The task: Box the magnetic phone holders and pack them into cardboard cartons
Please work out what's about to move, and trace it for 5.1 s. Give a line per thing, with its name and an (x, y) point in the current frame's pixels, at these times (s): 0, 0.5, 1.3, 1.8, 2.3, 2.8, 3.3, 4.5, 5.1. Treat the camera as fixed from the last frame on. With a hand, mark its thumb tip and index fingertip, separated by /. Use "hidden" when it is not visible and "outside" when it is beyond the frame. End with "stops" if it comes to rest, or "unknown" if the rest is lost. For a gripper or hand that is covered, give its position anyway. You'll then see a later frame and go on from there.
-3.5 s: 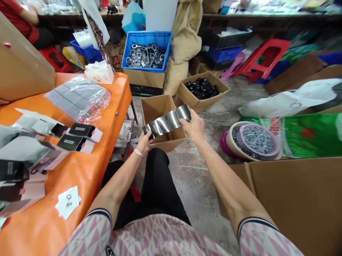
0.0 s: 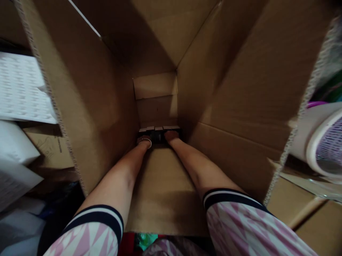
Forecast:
row of black product boxes: (159, 135) (153, 139) (154, 140) hidden hidden hidden hidden hidden hidden
tall open cardboard carton: (166, 114) (166, 114) (178, 109) (178, 109) (186, 130) (142, 155) (160, 200) (147, 242) (147, 242)
right hand: (167, 136)/(166, 137) (161, 129)/(164, 126) (130, 138)/(135, 132) (157, 248)/(154, 220) outside/(154, 238) outside outside unknown

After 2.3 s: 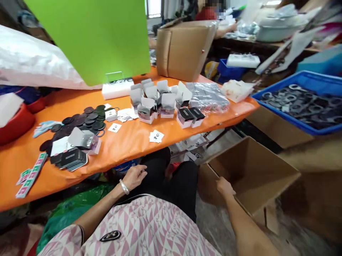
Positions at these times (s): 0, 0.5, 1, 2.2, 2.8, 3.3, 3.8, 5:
tall open cardboard carton: (248, 178) (226, 163) (226, 176) (224, 171) stops
small black-and-white product box: (88, 142) (88, 142) (88, 141) (120, 127) stops
small black-and-white product box: hidden hidden hidden hidden hidden (167, 114) (172, 119) (179, 119)
left hand: (145, 171)/(148, 169) (104, 163)/(107, 161) (94, 143)/(82, 143) (125, 140)/(116, 140) (122, 140)/(117, 140) (136, 139)/(131, 130) (168, 121)/(166, 111) unknown
right hand: (217, 179)/(215, 180) (202, 179)/(201, 180) (187, 180)/(187, 181) (173, 74)/(173, 76) (167, 78)/(172, 78) (170, 104)/(166, 102) (179, 121)/(178, 117) unknown

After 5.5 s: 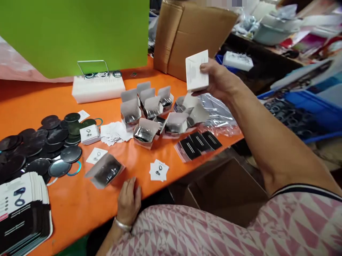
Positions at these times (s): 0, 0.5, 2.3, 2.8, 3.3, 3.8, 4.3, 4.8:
small black-and-white product box: (106, 171) (106, 171) (106, 171) (106, 171) (106, 171) (115, 194) (118, 189) (120, 187)
small black-and-white product box: (197, 71) (178, 167) (179, 162) stops
round black disc: hidden hidden hidden (59, 196) (111, 228) hidden hidden hidden
small white instruction card: (159, 170) hidden (148, 171) (142, 193) (122, 219) hidden hidden hidden
left hand: (137, 188)/(136, 178) (180, 180)/(173, 156) (79, 163)/(71, 153) (56, 197)/(56, 194) (103, 218)/(98, 206) (113, 209)/(112, 188) (116, 208)/(111, 183) (116, 207)/(111, 183)

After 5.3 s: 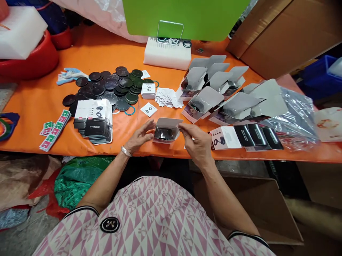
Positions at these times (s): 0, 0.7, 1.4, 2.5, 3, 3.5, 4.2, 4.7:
small black-and-white product box: (166, 132) (164, 135) (163, 133) (165, 133) (171, 132) (218, 136) (200, 129) (211, 130)
small black-and-white product box: (224, 138) (224, 138) (224, 138) (224, 138) (224, 138) (224, 138) (229, 131) (231, 125)
left hand: (154, 135)/(156, 120) (159, 139)/(162, 125) (163, 142)/(160, 126) (164, 140)/(166, 125) (167, 137)/(168, 122) (207, 137)/(217, 124) (189, 134)/(196, 117) (200, 132)/(208, 118)
right hand: (180, 129)/(175, 124) (165, 145)/(163, 133) (167, 141)/(162, 133) (166, 143)/(163, 135) (165, 143)/(162, 135) (252, 153)/(260, 145) (216, 149)/(207, 144) (224, 131)/(228, 121)

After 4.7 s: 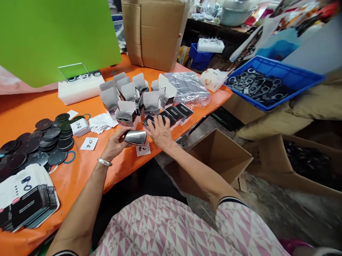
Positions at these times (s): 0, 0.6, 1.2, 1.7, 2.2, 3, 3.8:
small black-and-white product box: (136, 138) (150, 132) (151, 133) (150, 132) (102, 152) (100, 156) (145, 157)
small black-and-white product box: (167, 119) (167, 119) (167, 119) (167, 119) (133, 143) (128, 153) (175, 165)
small black-and-white product box: (153, 123) (157, 124) (157, 124) (157, 124) (116, 147) (112, 157) (162, 165)
small black-and-white product box: (176, 114) (176, 114) (176, 114) (176, 114) (148, 139) (142, 151) (188, 167)
small black-and-white product box: (184, 111) (184, 111) (184, 111) (182, 112) (162, 136) (152, 151) (207, 178)
small white instruction card: (143, 149) (143, 149) (131, 151) hidden hidden hidden hidden
left hand: (132, 144)/(133, 129) (141, 135)/(141, 125) (124, 150)/(125, 152) (148, 129)/(147, 138) (112, 166)/(99, 152) (105, 157)/(97, 153) (155, 168)/(146, 152)
right hand: (151, 131)/(149, 122) (176, 121)/(174, 120) (171, 141)/(169, 143) (180, 107)/(182, 113) (160, 149)/(163, 138) (148, 150)/(152, 155) (207, 180)/(207, 173)

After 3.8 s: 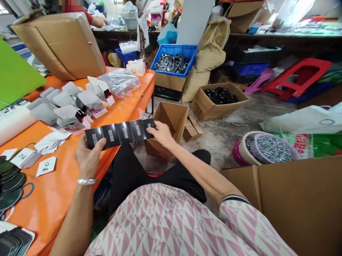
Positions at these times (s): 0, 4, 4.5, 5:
left hand: (103, 138)/(94, 134) (158, 141)/(158, 138) (169, 135)/(171, 135) (139, 170)/(143, 169)

